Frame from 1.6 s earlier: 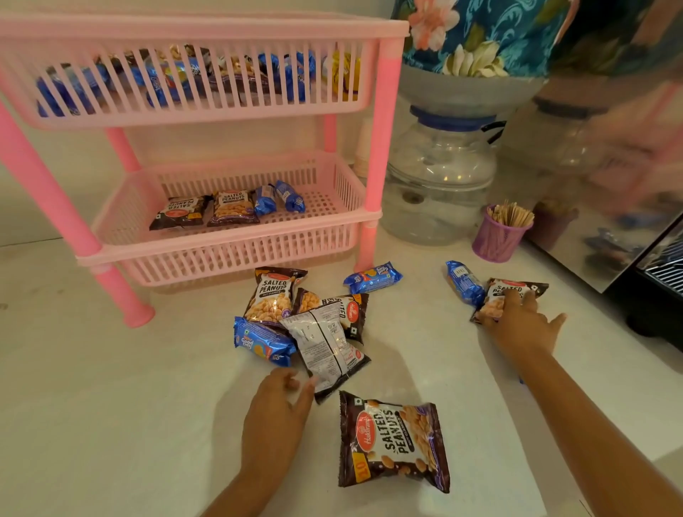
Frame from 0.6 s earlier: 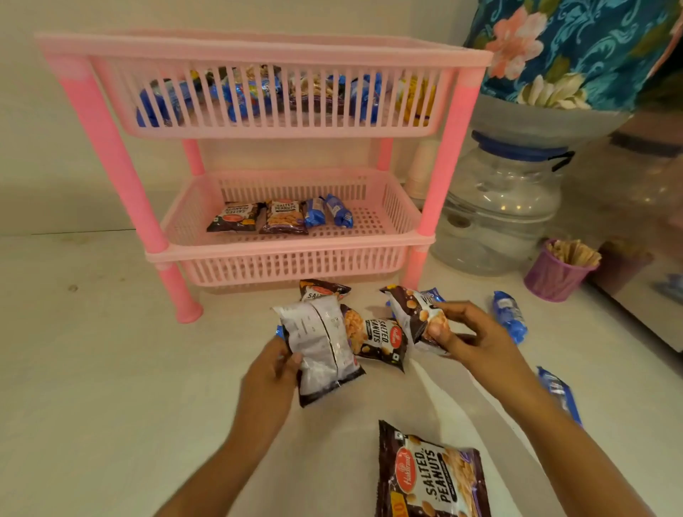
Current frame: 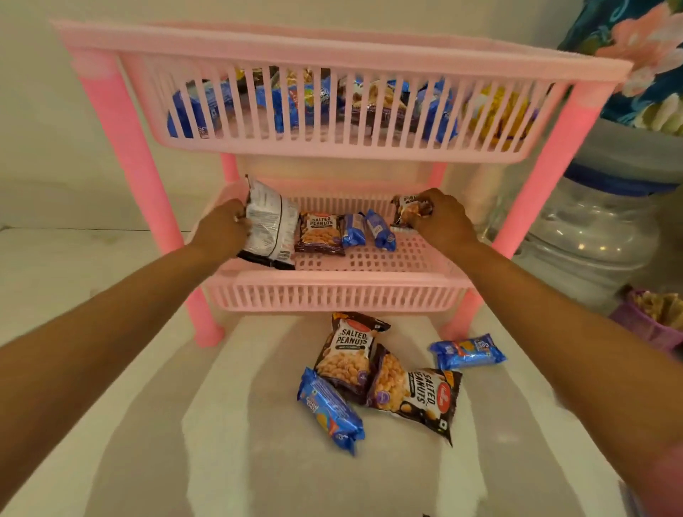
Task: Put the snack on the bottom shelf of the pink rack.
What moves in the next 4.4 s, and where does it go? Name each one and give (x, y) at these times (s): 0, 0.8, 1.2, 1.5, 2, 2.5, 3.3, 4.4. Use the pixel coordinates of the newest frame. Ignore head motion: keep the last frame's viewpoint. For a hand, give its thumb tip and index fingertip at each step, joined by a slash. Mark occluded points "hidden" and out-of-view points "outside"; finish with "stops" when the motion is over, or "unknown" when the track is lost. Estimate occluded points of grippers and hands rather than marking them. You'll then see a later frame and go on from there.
silver-backed peanut packet: (269, 224) (262, 252) (257, 255) stops
salted peanuts packet: (411, 211) (405, 228) (409, 233) stops
blue biscuit packet: (331, 410) (331, 410) (331, 410) (331, 410) (331, 410) (319, 413) (324, 347) (308, 255)
blue biscuit packet: outside outside outside outside outside (585, 498) (468, 338) (333, 263)
left hand: (243, 219)/(245, 219) (286, 270)/(272, 237) (287, 257)/(285, 219) (353, 438)/(336, 372) (355, 446)/(329, 394) (342, 441)/(320, 390) (336, 384)/(331, 319) (314, 266)/(309, 251)
right hand: (408, 214)/(417, 200) (383, 238)/(397, 220) (388, 221)/(397, 192) (504, 349)/(518, 301) (589, 501)/(614, 453) outside/(580, 460) (440, 341)/(468, 290) (326, 249)/(350, 225)

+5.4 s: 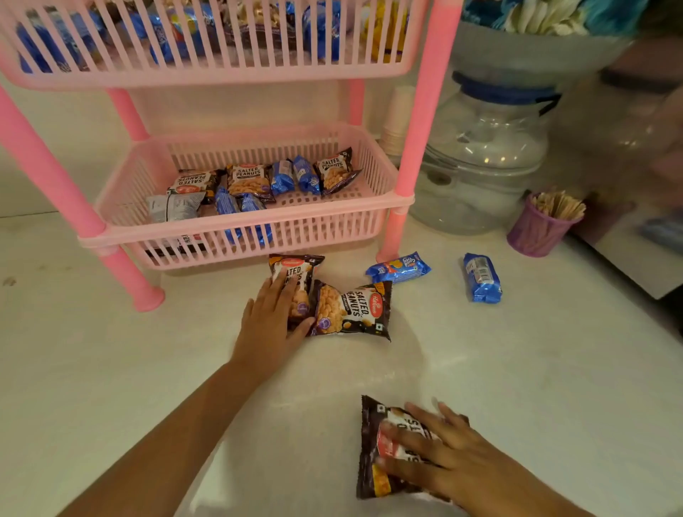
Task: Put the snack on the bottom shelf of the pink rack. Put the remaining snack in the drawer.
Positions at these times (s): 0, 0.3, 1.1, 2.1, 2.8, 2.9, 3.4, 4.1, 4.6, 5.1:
blue biscuit packet: (398, 269) (398, 269) (411, 266) (296, 170) (299, 226) (297, 229) (292, 228) (285, 225) stops
salted peanuts packet: (408, 448) (394, 407) (452, 349) (320, 133) (333, 210) (333, 210) (337, 209) (344, 207) stops
left hand: (309, 319)/(293, 276) (308, 325)/(287, 283) (394, 261)/(388, 258) (300, 168)/(280, 179) (307, 202)/(288, 203) (303, 202)/(286, 201) (309, 186)/(297, 171) (347, 504)/(313, 450) outside outside/(353, 505)
right hand: outside/(376, 449) (386, 462)/(362, 411) (448, 349)/(446, 313) (337, 149)/(312, 119) (307, 183)/(319, 195) (306, 180)/(322, 192) (323, 200)/(322, 177) (402, 388)/(403, 348) outside/(422, 475) outside

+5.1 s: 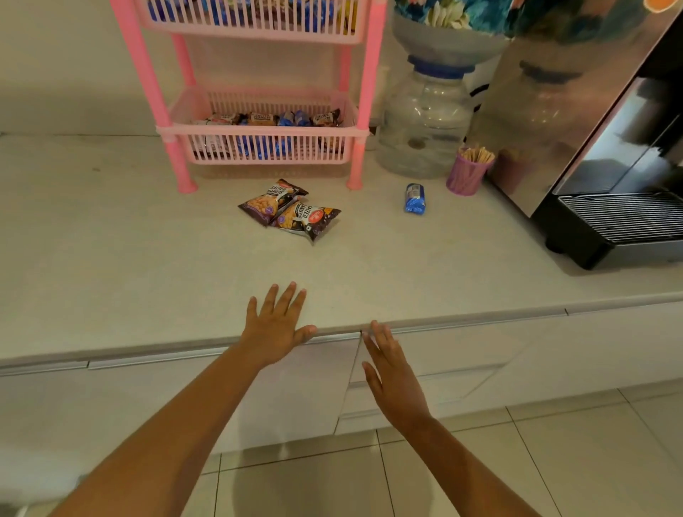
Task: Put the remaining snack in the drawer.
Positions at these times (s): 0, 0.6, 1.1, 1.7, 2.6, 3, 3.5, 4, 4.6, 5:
salted peanuts packet: (273, 200) (273, 200) (273, 200) (273, 200) (273, 200) (273, 200) (281, 195) (285, 211) (437, 343) (453, 362)
salted peanuts packet: (306, 219) (306, 219) (306, 219) (306, 219) (306, 219) (306, 219) (305, 217) (386, 235) (500, 343) (465, 343)
white drawer: (454, 348) (463, 347) (488, 351) (507, 405) (499, 405) stops
left hand: (314, 323)/(301, 289) (309, 324)/(298, 287) (307, 324)/(296, 287) (306, 323)/(295, 288) (330, 314)/(300, 292) (282, 216)/(269, 193) (283, 205)/(267, 188) (273, 217)/(267, 198) (417, 346)/(423, 317) (426, 362)/(447, 339)
right hand: (364, 363)/(368, 328) (457, 316)/(436, 320) (448, 349)/(436, 357) (450, 369)/(452, 344) (399, 348)/(405, 307) (305, 242)/(303, 206) (310, 234)/(306, 209) (397, 241)/(393, 222) (513, 340)/(492, 329) (468, 345)/(455, 336)

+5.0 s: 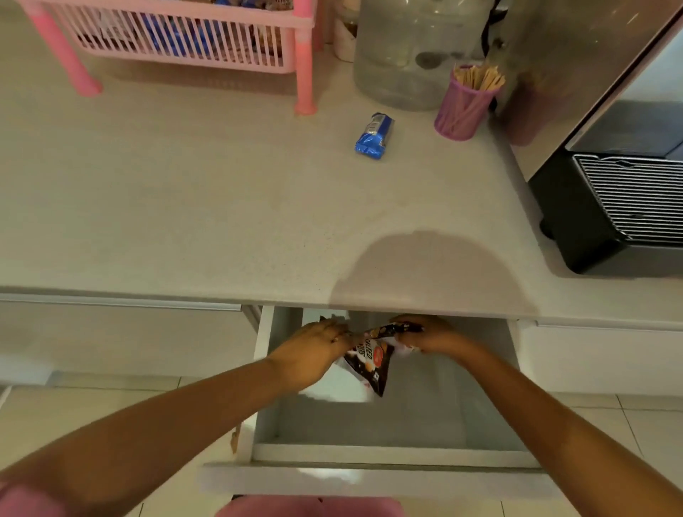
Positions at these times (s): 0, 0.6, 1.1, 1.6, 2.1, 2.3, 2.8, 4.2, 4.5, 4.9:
salted peanuts packet: (363, 356) (340, 362) (330, 359) stops
salted peanuts packet: (393, 334) (375, 340) (370, 337) stops
blue biscuit packet: (375, 135) (375, 135) (375, 135) (375, 135) (373, 134) (371, 158) (408, 371) (389, 428) (389, 428) hidden
white drawer: (390, 479) (390, 479) (390, 479) (390, 479) (390, 479) (390, 479) (390, 479) (400, 464) (395, 423) (394, 371)
left hand: (329, 350)/(364, 328) (338, 390)/(355, 349) (365, 359)/(374, 331) (278, 239)/(265, 212) (278, 241)/(265, 212) (278, 242)/(265, 213) (277, 242)/(264, 214) (277, 272)/(267, 231) (267, 303)/(269, 246) (265, 307)/(270, 246)
right hand: (396, 337)/(387, 322) (378, 372)/(376, 335) (375, 323)/(357, 315) (357, 145)/(366, 122) (358, 147)/(364, 142) (367, 165)/(362, 153) (428, 381)/(405, 369) (334, 488)/(358, 394) (334, 434)/(365, 348) (337, 366)/(362, 279)

